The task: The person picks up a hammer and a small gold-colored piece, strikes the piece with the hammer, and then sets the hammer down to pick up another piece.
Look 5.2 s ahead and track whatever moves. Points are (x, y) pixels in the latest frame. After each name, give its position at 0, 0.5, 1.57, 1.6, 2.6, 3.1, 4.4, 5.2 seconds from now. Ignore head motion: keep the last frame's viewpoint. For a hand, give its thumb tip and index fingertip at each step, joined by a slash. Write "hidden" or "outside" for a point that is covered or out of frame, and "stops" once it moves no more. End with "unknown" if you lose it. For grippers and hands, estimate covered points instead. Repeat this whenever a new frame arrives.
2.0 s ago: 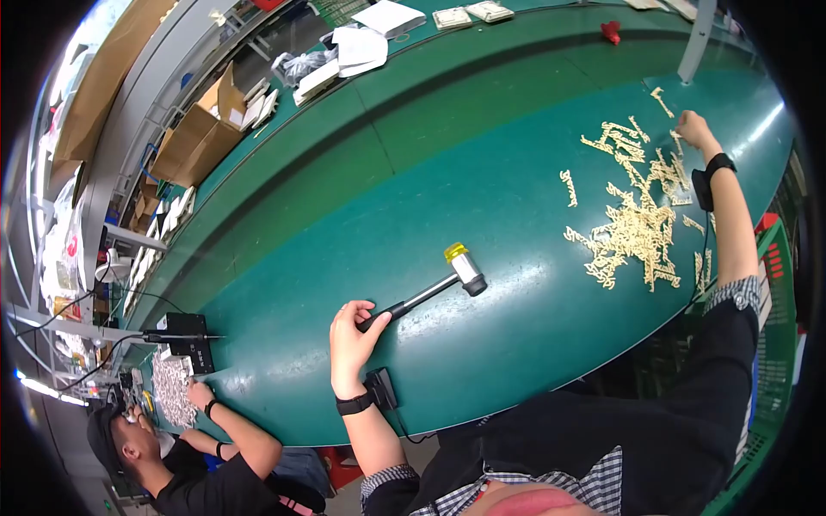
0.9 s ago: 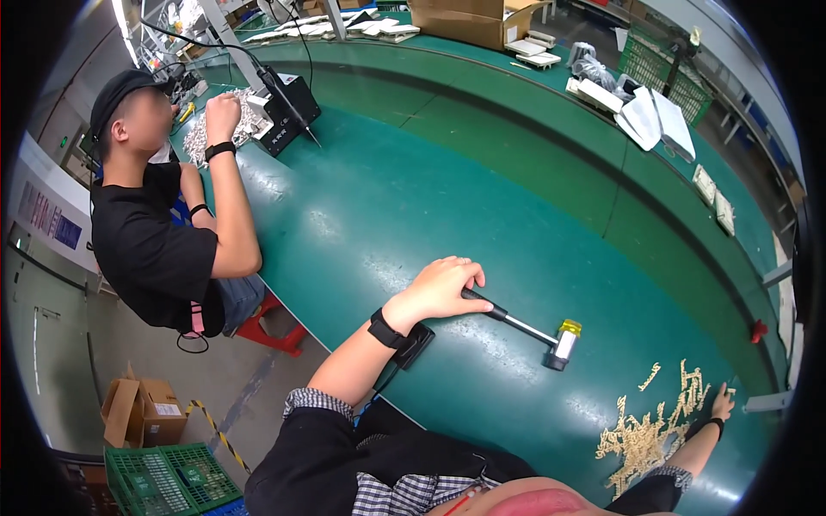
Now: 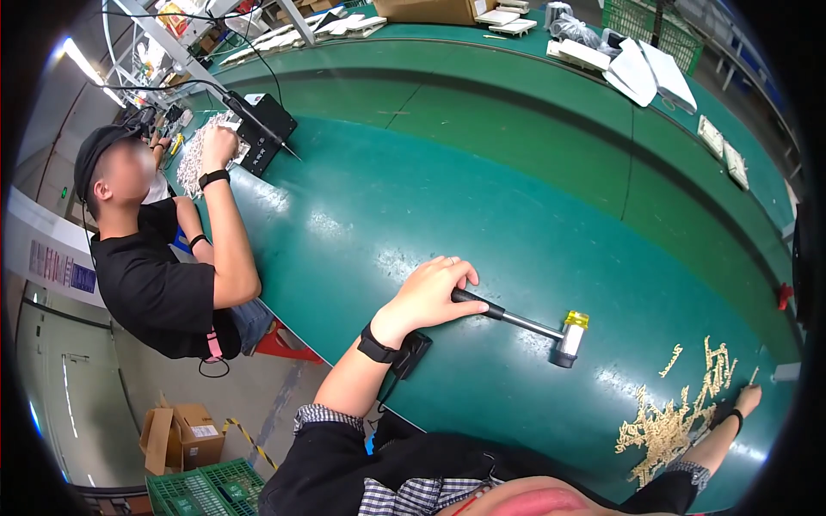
mallet with black handle and yellow-tipped head: (524, 325) (524, 326) (513, 298) (516, 300) (522, 311) stops
pile of small gold pieces: (669, 426) (669, 426) (669, 426) (669, 426) (674, 435) (683, 421) (683, 394) (690, 391)
right hand: (753, 387)/(753, 387) (754, 376)/(755, 377) (683, 466)/(699, 464) (669, 474)/(686, 473) (730, 460)/(721, 445) (628, 449)/(663, 453) (705, 388)/(713, 376) (715, 371)/(721, 360)

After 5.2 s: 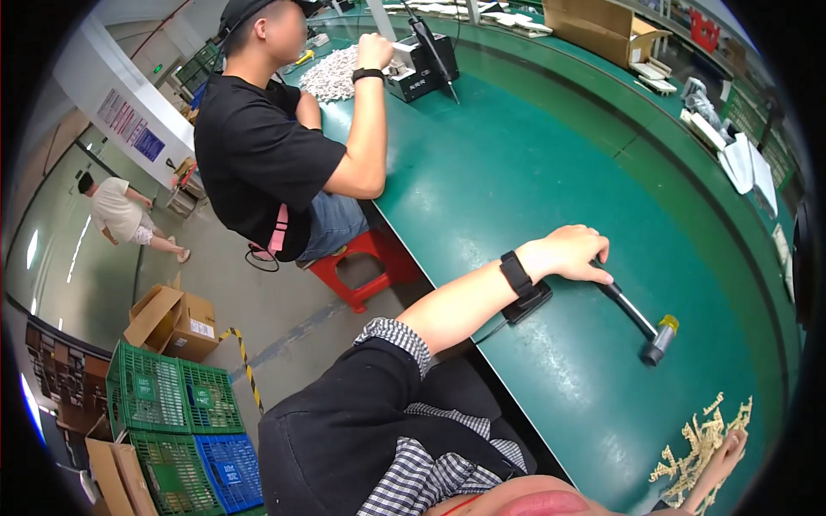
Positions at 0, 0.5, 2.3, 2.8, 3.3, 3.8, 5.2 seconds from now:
right hand: (731, 438)/(737, 430) (714, 442)/(720, 436) unknown

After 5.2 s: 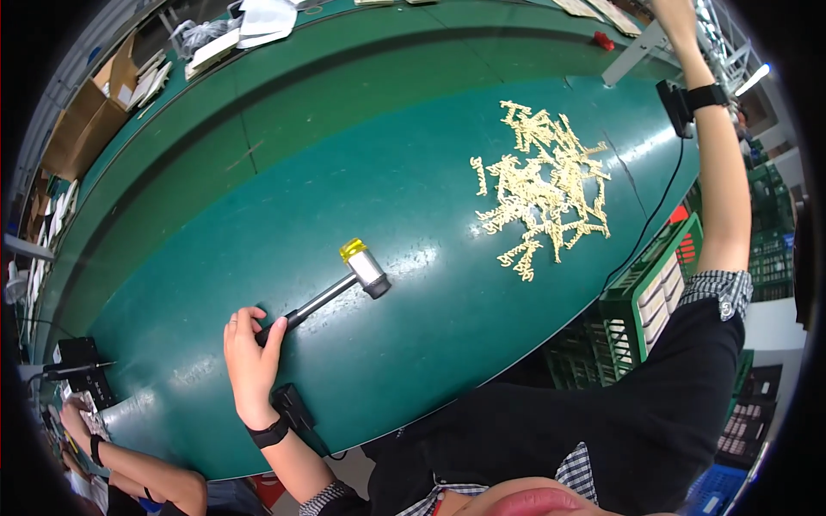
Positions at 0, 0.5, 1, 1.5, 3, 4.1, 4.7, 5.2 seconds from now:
mallet with black handle and yellow-tipped head: (320, 301) (313, 297) (318, 300) (318, 301) (320, 297) (197, 448) (177, 398) (183, 391)
left hand: (281, 323)/(263, 321) (270, 318)/(252, 317) (280, 325)/(260, 324) (277, 326)/(259, 324) (282, 325)/(260, 323) (173, 379)/(201, 384) (153, 365)/(177, 378) (160, 360)/(186, 373)
right hand: outside (591, 100)/(582, 88) unknown

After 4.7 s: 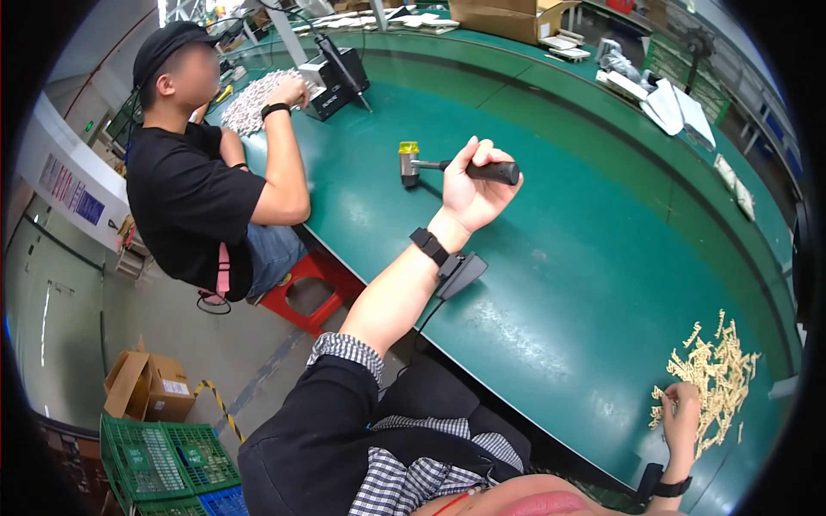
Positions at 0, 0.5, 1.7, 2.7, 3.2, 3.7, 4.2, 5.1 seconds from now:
mallet with black handle and yellow-tipped head: (445, 166) (454, 172) (472, 189) (473, 188) (472, 191) stops
left hand: (470, 137)/(469, 162) (477, 144)/(478, 170) (530, 194)/(529, 201) (529, 193)/(525, 203) stops
right hand: (670, 400)/(674, 397) (670, 400)/(672, 399) (687, 385)/(686, 384) (667, 398)/(672, 387) (665, 398)/(671, 387) (663, 401)/(670, 390) (657, 406)/(669, 392) (671, 398)/(676, 395)

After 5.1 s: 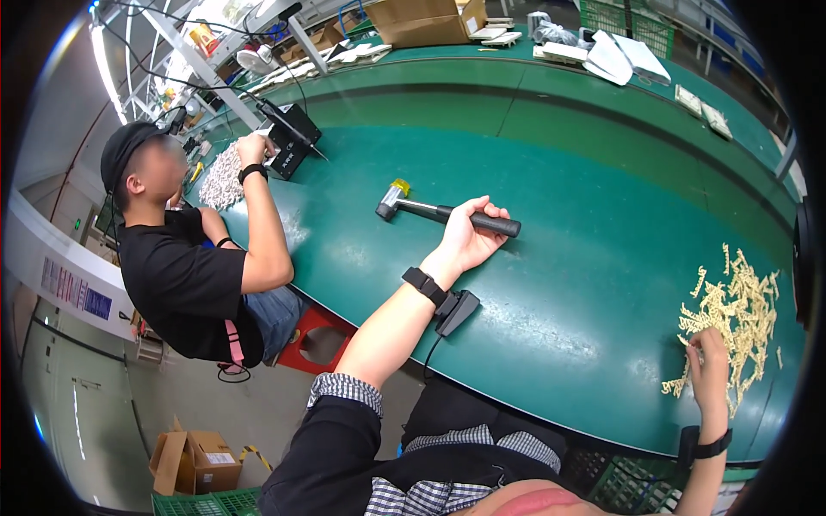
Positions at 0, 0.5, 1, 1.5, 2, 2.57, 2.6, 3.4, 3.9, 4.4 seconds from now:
mallet with black handle and yellow-tipped head: (434, 213) (434, 207) (433, 207) (428, 211) (429, 206) (408, 188) (414, 184) (496, 191) stops
small bunch of gold script pieces: (672, 387) (672, 387) (662, 388) (659, 382) (639, 396) (635, 397) (637, 394) (644, 387) stops
left hand: (485, 196)/(484, 207) (487, 192)/(487, 203) (487, 194)/(486, 204) (477, 194)/(476, 206) (464, 183)/(460, 201) (478, 183)/(475, 210) (479, 185)/(475, 212) (512, 221)/(502, 227) (504, 217)/(494, 224) (507, 215)/(493, 223)
right hand: (694, 351)/(698, 347) (702, 343)/(707, 342) (671, 416)/(675, 410) (663, 390)/(670, 383) (643, 413)/(643, 411) (649, 408)/(647, 399) (650, 406)/(648, 398) (646, 402)/(646, 400) (642, 405)/(643, 403) (645, 403)/(646, 392)

